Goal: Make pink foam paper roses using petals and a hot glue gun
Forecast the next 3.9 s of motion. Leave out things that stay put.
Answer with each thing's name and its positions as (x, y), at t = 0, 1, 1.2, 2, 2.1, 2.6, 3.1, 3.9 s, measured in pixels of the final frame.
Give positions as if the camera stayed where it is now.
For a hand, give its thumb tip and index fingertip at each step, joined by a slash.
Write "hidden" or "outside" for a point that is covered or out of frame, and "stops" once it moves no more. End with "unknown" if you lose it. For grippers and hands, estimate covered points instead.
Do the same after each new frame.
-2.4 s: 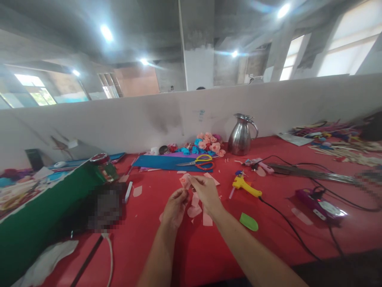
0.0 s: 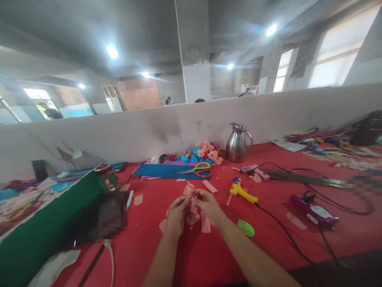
right hand: (191, 200)/(190, 193) (195, 199)/(194, 197) (196, 197)/(196, 197) (192, 203)/(193, 204) (192, 203)/(192, 204) (191, 201)/(193, 206) (191, 202)/(192, 206) (193, 199)/(193, 200)

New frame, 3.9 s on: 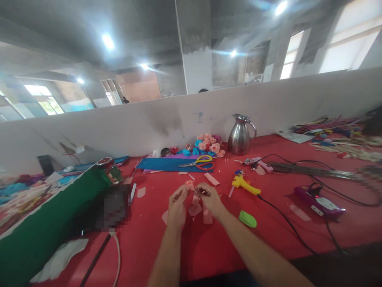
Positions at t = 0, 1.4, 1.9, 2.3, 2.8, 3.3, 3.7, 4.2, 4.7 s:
left hand: (187, 190)/(190, 188) (192, 193)/(193, 188) stops

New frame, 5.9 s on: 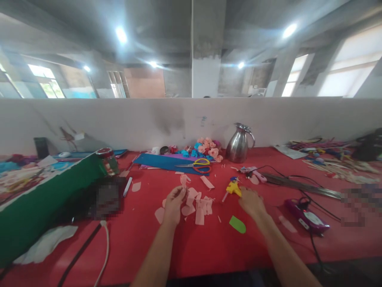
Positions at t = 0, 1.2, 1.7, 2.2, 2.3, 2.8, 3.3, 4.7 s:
yellow hot glue gun: (234, 188) (207, 188) (206, 188) (207, 190) stops
right hand: (244, 197)/(241, 189) (205, 194)/(206, 200) (203, 196)/(207, 202) (202, 199)/(204, 200) (202, 199)/(204, 200) (202, 200)/(201, 197) stops

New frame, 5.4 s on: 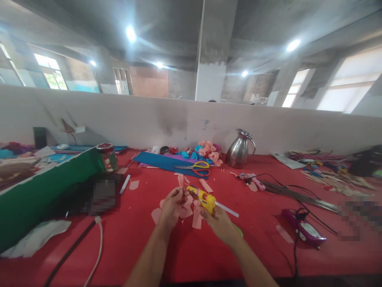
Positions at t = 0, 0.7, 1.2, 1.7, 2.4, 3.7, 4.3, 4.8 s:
pink foam paper rose: (181, 182) (182, 181) (183, 181) (182, 182) (189, 189) (186, 181) stops
yellow hot glue gun: (205, 199) (204, 198) (205, 198) (204, 198) (226, 191) (216, 197) (212, 197) (211, 198)
right hand: (200, 209)/(197, 206) (198, 209)/(196, 208) (199, 208)/(197, 205) (199, 209)/(198, 203) (230, 198)/(230, 192) (206, 203)/(206, 201) (203, 204)/(203, 200) (202, 205)/(203, 202)

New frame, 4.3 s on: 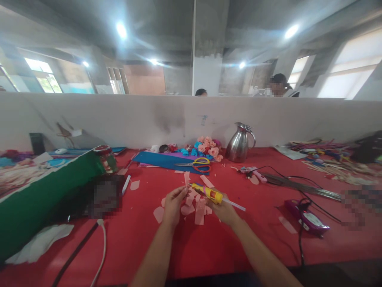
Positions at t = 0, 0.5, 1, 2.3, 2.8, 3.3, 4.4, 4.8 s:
pink foam paper rose: (187, 179) (187, 179) (187, 179) (187, 179) (187, 179) (174, 176) (181, 178) (187, 180)
yellow hot glue gun: (212, 194) (211, 194) (212, 194) (210, 193) (211, 192) (227, 186) (237, 190) (237, 190)
left hand: (188, 190)/(188, 187) (188, 190)/(188, 187) (188, 190)/(188, 188) (187, 190)/(188, 187) (188, 191)/(188, 188) (178, 186)/(176, 185) (185, 188)/(182, 190) (189, 190)/(186, 190)
right hand: (204, 200)/(204, 197) (203, 201)/(204, 198) (203, 200)/(205, 199) (203, 200)/(210, 201) (203, 199)/(209, 199) (230, 192)/(229, 185) (199, 186)/(197, 186) (198, 189)/(197, 182)

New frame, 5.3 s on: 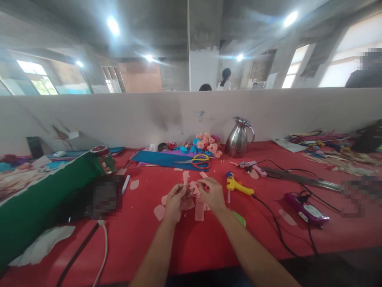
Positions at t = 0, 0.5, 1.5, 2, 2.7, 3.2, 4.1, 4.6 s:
pink foam petal: (194, 187) (189, 184) (193, 184) (195, 178) stops
right hand: (200, 184)/(196, 183) (188, 187)/(191, 187) (193, 186)/(194, 187) (197, 183)/(196, 183) (196, 184)/(193, 183) (196, 184)/(193, 185) (193, 186)/(191, 186) (193, 186)/(191, 186)

